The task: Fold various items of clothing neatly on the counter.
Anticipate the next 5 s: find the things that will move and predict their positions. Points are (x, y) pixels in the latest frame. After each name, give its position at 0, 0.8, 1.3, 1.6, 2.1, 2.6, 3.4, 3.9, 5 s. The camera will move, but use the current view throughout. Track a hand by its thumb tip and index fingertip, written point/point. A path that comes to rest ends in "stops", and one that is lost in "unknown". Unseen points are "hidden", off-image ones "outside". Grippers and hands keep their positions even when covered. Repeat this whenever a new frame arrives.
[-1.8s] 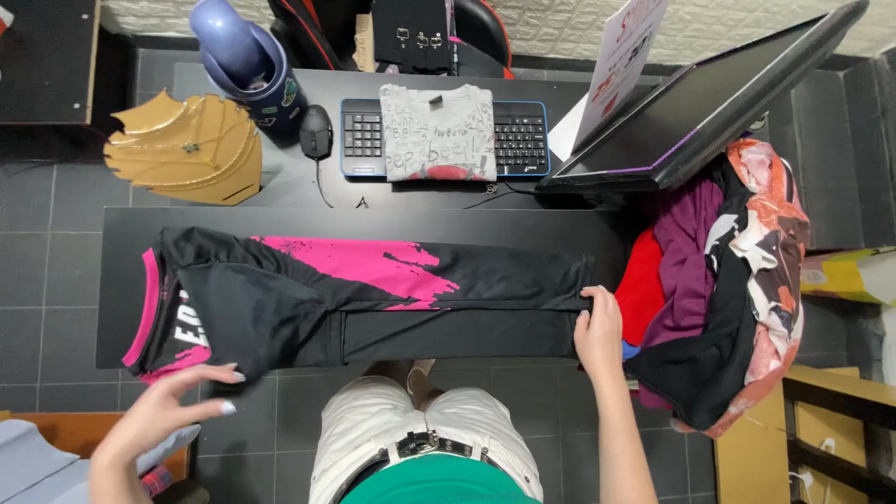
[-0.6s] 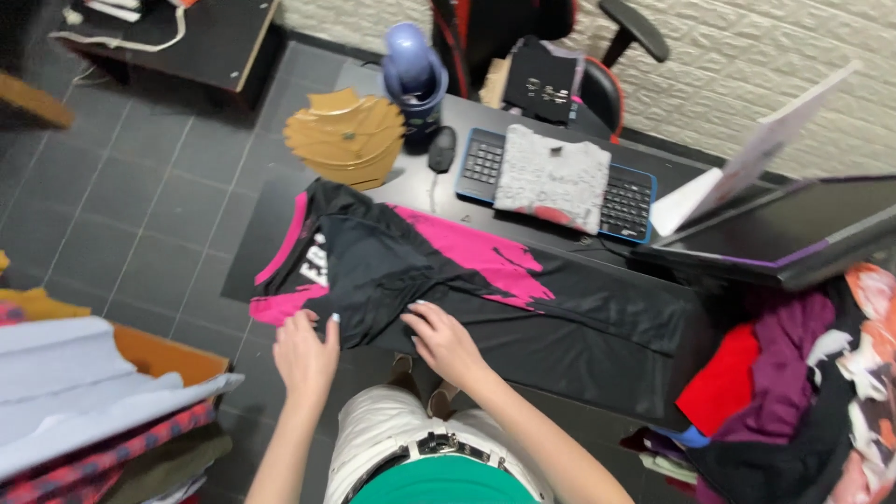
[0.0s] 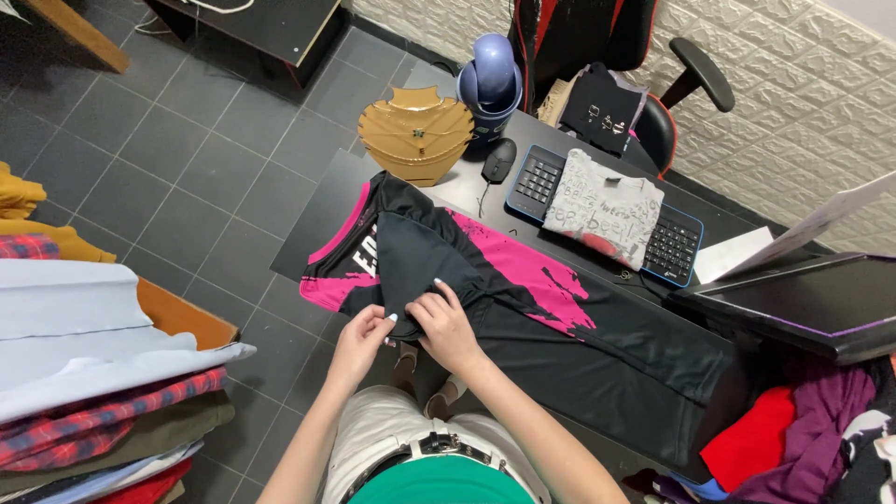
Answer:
left hand: (392, 321)/(396, 318) (369, 221)/(362, 216) (346, 214)/(336, 211) (461, 297)/(470, 279) (466, 303)/(468, 294) (439, 265)/(429, 225) (399, 331)/(385, 331) (380, 345)/(382, 345) (422, 220)/(416, 222)
right hand: (421, 324)/(409, 311) (396, 344)/(403, 335) (611, 361)/(617, 341) (669, 390)/(674, 368) (698, 385)/(696, 379) (642, 355)/(675, 340) (467, 284)/(473, 251) (454, 292)/(467, 252) (525, 278)/(521, 274)

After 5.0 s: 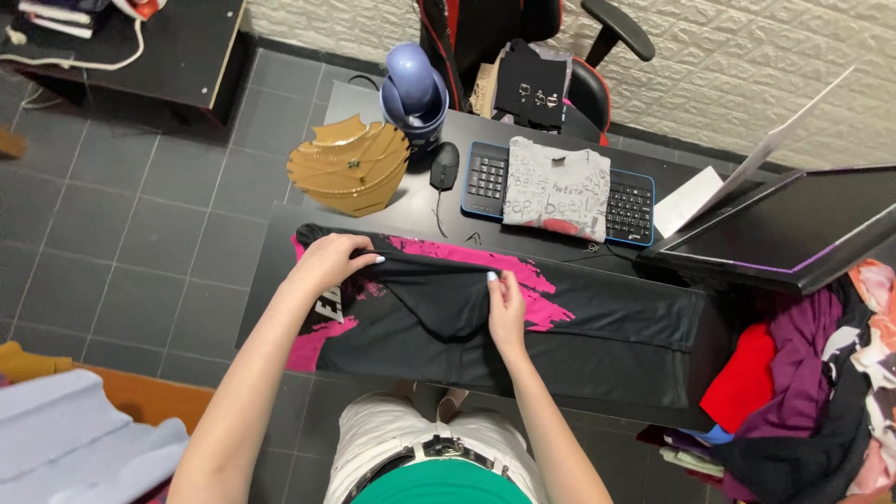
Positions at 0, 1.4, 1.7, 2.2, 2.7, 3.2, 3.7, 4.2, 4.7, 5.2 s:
black and pink jersey: (483, 315) (480, 318) (481, 320) (483, 321) (481, 317) (477, 320) (432, 312) (423, 311) stops
left hand: (377, 258)/(371, 259) (460, 294)/(474, 272) (460, 299)/(473, 271) (486, 312)/(479, 273) (488, 317)/(489, 277) (512, 354)/(526, 317) (515, 282)/(517, 291) (465, 279)/(452, 260) (460, 307)/(452, 271) (330, 346)/(292, 323)
right hand: (495, 282)/(490, 279) (478, 319)/(480, 319) (476, 327)/(484, 317) (537, 338)/(544, 322) (669, 330)/(701, 356) (664, 321)/(675, 316) (510, 325)/(509, 301) (467, 344)/(471, 322) (451, 371)/(457, 341) (391, 286)/(380, 276)

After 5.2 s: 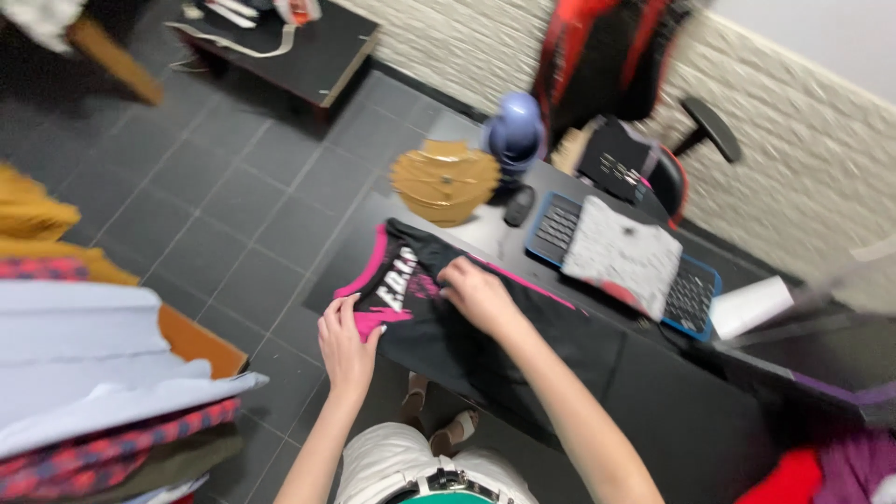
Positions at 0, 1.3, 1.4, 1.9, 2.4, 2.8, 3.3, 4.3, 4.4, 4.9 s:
black and pink jersey: (469, 329) (468, 312) (494, 317) (509, 335) (521, 348) (556, 368) (570, 377) (657, 267) (657, 251) (622, 248)
left hand: (378, 331)/(355, 298) (405, 326)/(401, 317) (444, 346)/(438, 352) (532, 447)/(529, 432) (551, 468)/(562, 409) (501, 334)/(496, 304) (535, 396)/(510, 385) (624, 242)/(625, 234) (619, 222)/(622, 212) (584, 260)/(572, 240)
right hand: (449, 294)/(443, 281) (472, 219)/(459, 208) (512, 230)/(491, 224) (625, 346)/(602, 336) (580, 364)/(562, 339) (550, 401)/(563, 374) (588, 423)/(608, 420) (693, 291)/(699, 271) (694, 268)/(700, 250) (646, 289)/(660, 279)

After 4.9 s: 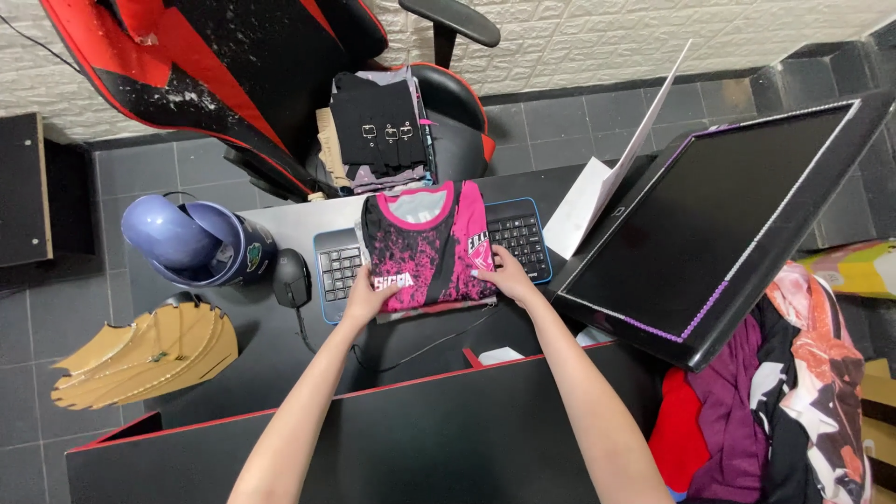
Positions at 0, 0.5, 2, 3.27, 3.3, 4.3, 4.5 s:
orange, brown and white patterned shirt: (826, 385) (826, 385) (771, 467) (494, 467) (492, 464) (865, 499) (809, 454)
left hand: (401, 286)/(380, 266) (381, 309)/(370, 299) (880, 482)/(821, 470) outside outside outside outside
right hand: (474, 277)/(485, 248) (494, 287)/(501, 266) outside (721, 494)/(693, 486) (704, 494)/(678, 488) outside outside

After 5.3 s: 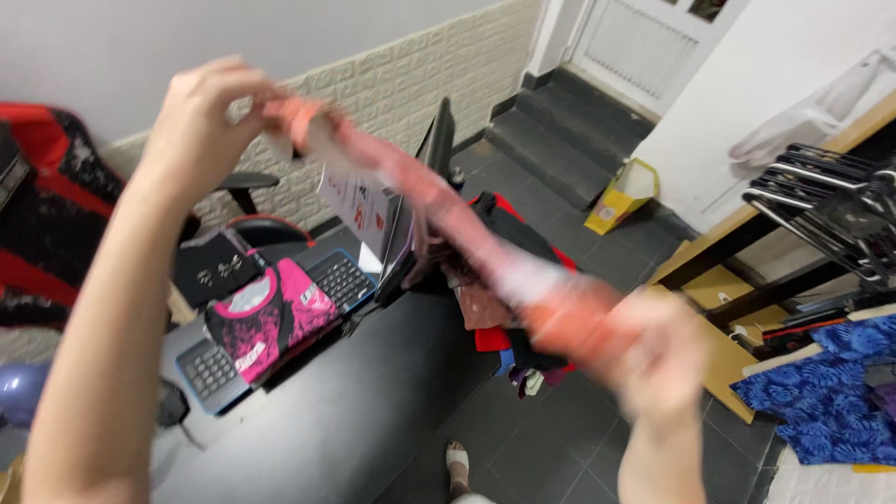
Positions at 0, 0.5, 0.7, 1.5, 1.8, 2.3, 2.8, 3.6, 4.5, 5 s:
orange, brown and white patterned shirt: (455, 231) (337, 427) (324, 446) (290, 469) (297, 458) (309, 459) (320, 446) (305, 475) (284, 486) outside
left hand: (263, 118)/(283, 103) (174, 427)/(191, 414) outside/(150, 501) outside/(188, 491) (316, 458)/(288, 427) outside outside outside outside outside
right hand: (646, 341)/(619, 325) outside outside (391, 370)/(400, 361) (434, 358)/(434, 344) (465, 385)/(471, 369) (477, 359)/(484, 350) (490, 359)/(490, 352) (428, 454)/(448, 454) outside/(336, 500)

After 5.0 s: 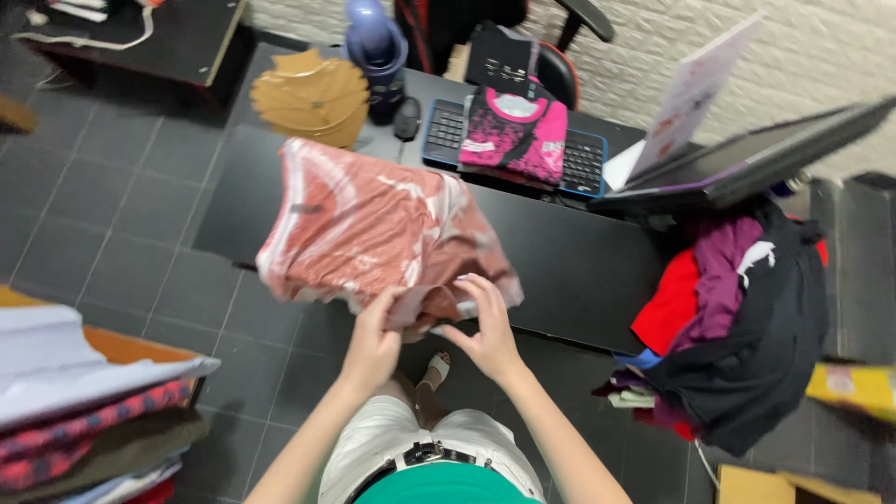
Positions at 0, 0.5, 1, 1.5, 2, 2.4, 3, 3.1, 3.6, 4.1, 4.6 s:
orange, brown and white patterned shirt: (385, 235) (263, 305) outside outside outside outside outside outside (246, 495) outside (262, 451)
left hand: (395, 327)/(418, 290) (264, 428)/(261, 412) outside outside outside outside outside/(175, 498) outside/(231, 484) outside outside outside
right hand: (438, 327)/(455, 283) (303, 445)/(298, 402) (288, 477)/(287, 476) (317, 415)/(315, 415) (308, 414)/(297, 419) (309, 419)/(307, 425) (261, 469)/(254, 473) (238, 480)/(231, 487) (278, 411)/(278, 415) (360, 411)/(374, 403) (350, 357)/(349, 356)

